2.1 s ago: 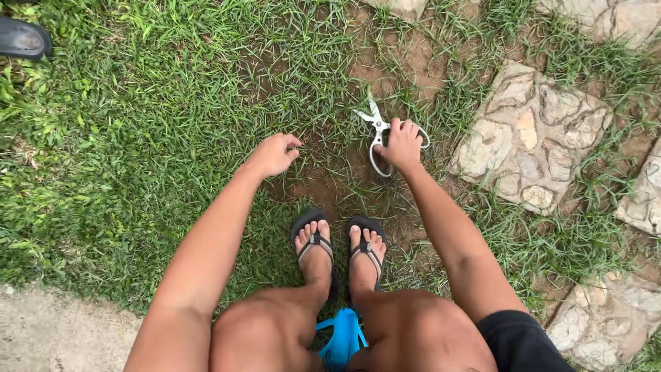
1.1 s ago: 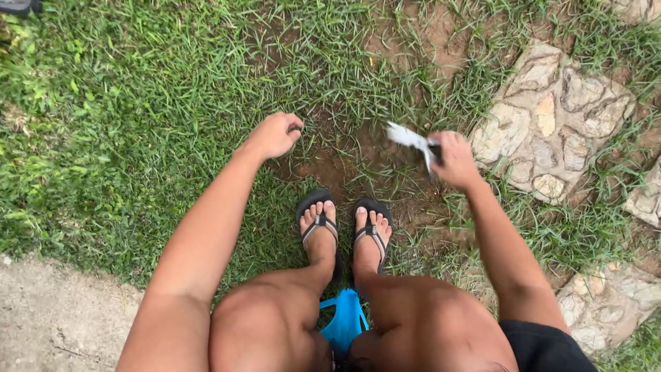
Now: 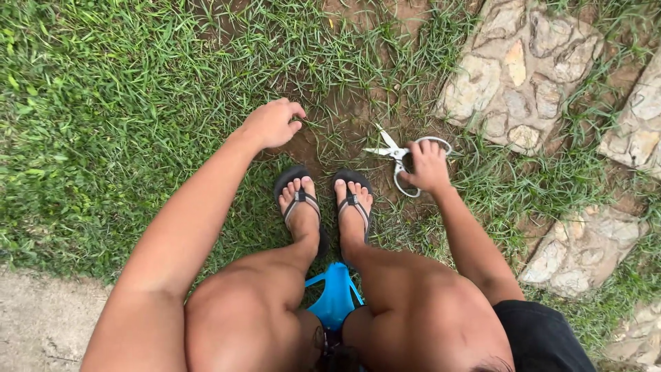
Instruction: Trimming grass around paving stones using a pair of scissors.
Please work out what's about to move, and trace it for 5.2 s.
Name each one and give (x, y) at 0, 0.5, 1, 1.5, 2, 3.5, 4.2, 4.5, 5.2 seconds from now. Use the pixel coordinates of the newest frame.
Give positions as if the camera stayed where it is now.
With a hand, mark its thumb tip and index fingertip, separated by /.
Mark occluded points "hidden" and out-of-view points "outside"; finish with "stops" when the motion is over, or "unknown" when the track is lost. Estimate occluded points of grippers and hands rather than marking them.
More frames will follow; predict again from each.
white and silver scissors: (399, 154) (423, 127) (414, 125) (408, 107) (418, 77) outside (380, 32) (359, 20) (356, 25)
left hand: (300, 126)/(302, 117) (296, 126)/(299, 118) (292, 131)/(294, 122) (293, 130)/(296, 121) (290, 129)/(292, 121) (271, 112)/(274, 105) (262, 104)/(264, 97) (252, 104)/(254, 96) (247, 101)/(251, 93)
right hand: (400, 175)/(409, 143) (405, 145)/(430, 127) (401, 141)/(429, 122) (392, 126)/(424, 107) (407, 97)/(427, 83) (419, 30)/(433, 1) (377, 60)/(394, 26) (352, 50)/(376, 16) (346, 60)/(370, 15)

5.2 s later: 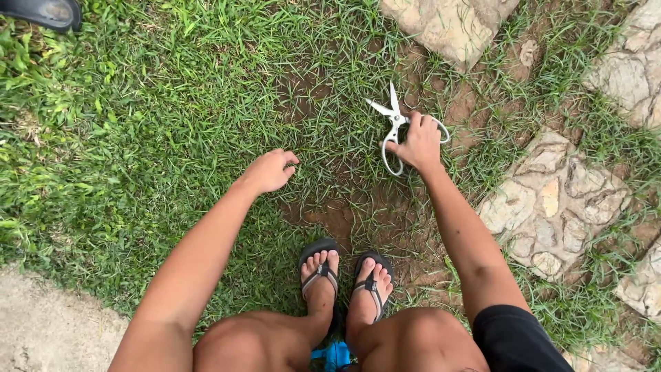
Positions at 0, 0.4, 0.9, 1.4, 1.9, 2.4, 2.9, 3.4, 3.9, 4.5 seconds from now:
white and silver scissors: (398, 121) (386, 93) (390, 150) (374, 131) (369, 122) (398, 130) (437, 192) (489, 252) (520, 266) (535, 235)
left hand: (293, 170)/(296, 162) (293, 169)/(296, 162) (303, 167)/(305, 159) (302, 165)/(305, 156) (301, 164)/(303, 156) (303, 165)/(306, 157) (346, 158)/(349, 149) (388, 191)/(393, 183) (444, 240)/(446, 229) (492, 214)/(491, 203)
right hand: (385, 146)/(411, 115) (380, 117)/(398, 102) (388, 176)/(391, 148) (378, 151)/(386, 131) (373, 141)/(383, 125) (394, 151)/(410, 134) (429, 216)/(454, 190) (474, 270)/(502, 253) (517, 285)/(528, 265) (524, 257)/(550, 232)

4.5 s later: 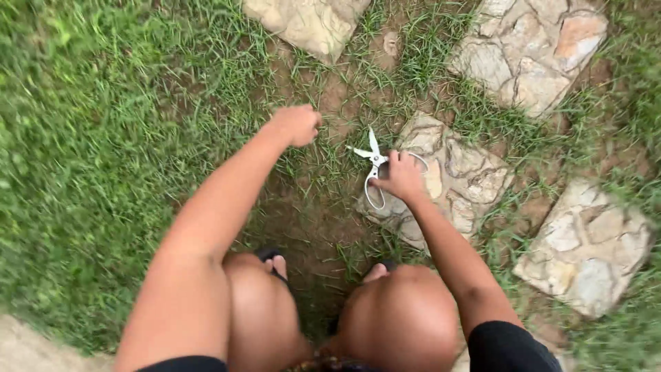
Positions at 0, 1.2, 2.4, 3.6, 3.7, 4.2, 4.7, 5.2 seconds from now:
white and silver scissors: (378, 160) (374, 115) (366, 70) (337, 72) (334, 62) (330, 57) (310, 53) (320, 59)
left hand: (316, 133)/(319, 126) (285, 154)/(288, 147) (259, 155)/(263, 148) (235, 147)/(238, 139) (230, 148)/(233, 140) (219, 154)/(222, 147) stops
right hand: (371, 182)/(391, 156) (369, 135)/(391, 112) (354, 90)/(380, 69) (336, 96)/(349, 63) (334, 86)/(344, 52) (340, 77)/(340, 52) (313, 76)/(323, 42) (314, 85)/(333, 52)

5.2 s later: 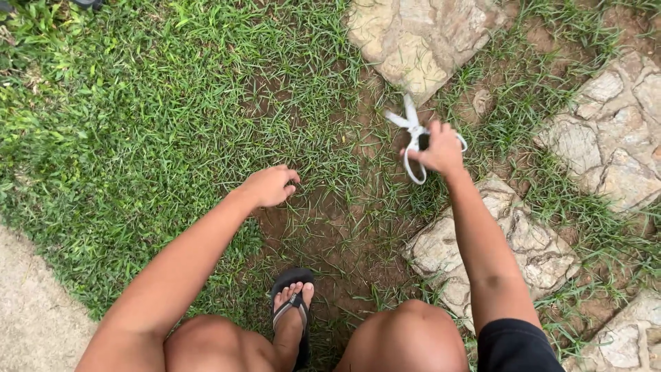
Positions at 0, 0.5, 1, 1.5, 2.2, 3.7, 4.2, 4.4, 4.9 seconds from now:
white and silver scissors: (416, 131) (391, 124) (393, 116) (395, 178) (417, 165) (360, 190) (404, 191) (387, 197) (373, 183)
left hand: (293, 189)/(296, 181) (295, 189)/(299, 180) (303, 191)/(304, 183) (321, 181)/(324, 171) (313, 184)/(316, 175) (301, 182)/(304, 172) (300, 181)/(303, 172) (303, 180)/(305, 170) (291, 179)/(293, 170)
right hand: (402, 152)/(431, 129) (381, 146)/(403, 120) (397, 128)/(400, 117) (392, 209)/(399, 179) (409, 183)/(429, 172) (366, 210)/(370, 183) (410, 219)/(414, 183) (394, 220)/(397, 189) (378, 205)/(388, 177)

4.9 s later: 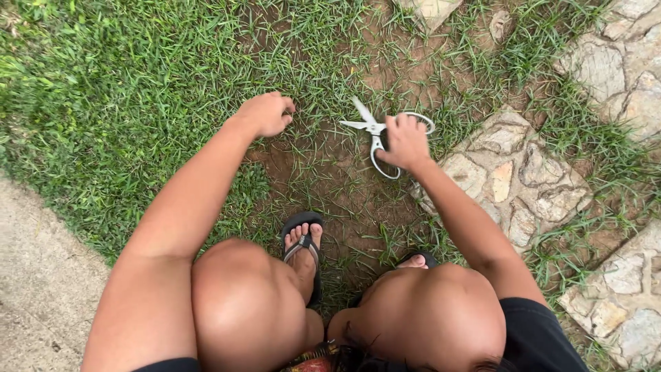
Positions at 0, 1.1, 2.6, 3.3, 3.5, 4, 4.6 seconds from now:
white and silver scissors: (376, 129) (338, 121) (464, 171) (449, 204) (443, 197) (450, 169) (451, 167)
left hand: (290, 119)/(291, 110) (274, 130)/(276, 121) (388, 157)/(392, 149) (389, 153)/(394, 146) stops
right hand: (379, 153)/(392, 124) (344, 144)/(349, 111) (459, 193)/(479, 171) (438, 221)/(463, 204) (434, 216)/(449, 206) (434, 183)/(462, 175) (428, 180)/(463, 173)

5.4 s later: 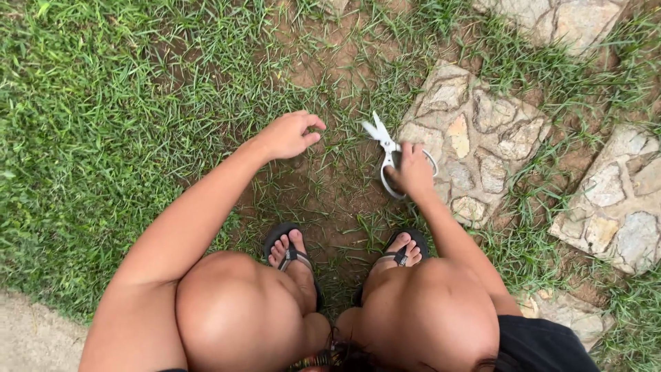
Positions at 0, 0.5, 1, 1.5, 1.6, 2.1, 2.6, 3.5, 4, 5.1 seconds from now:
white and silver scissors: (389, 146) (385, 133) (411, 141) (391, 142) (395, 144) (397, 137) (373, 165) (364, 139) (321, 176) (316, 139)
left hand: (318, 138)/(322, 128) (317, 138)/(320, 128) (309, 137)/(313, 127) (306, 136)/(309, 125) (305, 136)/(308, 125) (304, 136)/(306, 126) (304, 138)/(307, 127) (284, 139)/(285, 127) (250, 146)/(250, 136) (253, 134)/(254, 125)
right hand: (388, 171)/(402, 145) (376, 157)/(400, 132) (409, 164)/(424, 133) (392, 165)/(397, 140) (394, 173)/(406, 137) (390, 166)/(405, 131) (392, 181)/(381, 153) (366, 164)/(371, 137) (337, 186)/(320, 162) (329, 159)/(332, 143)

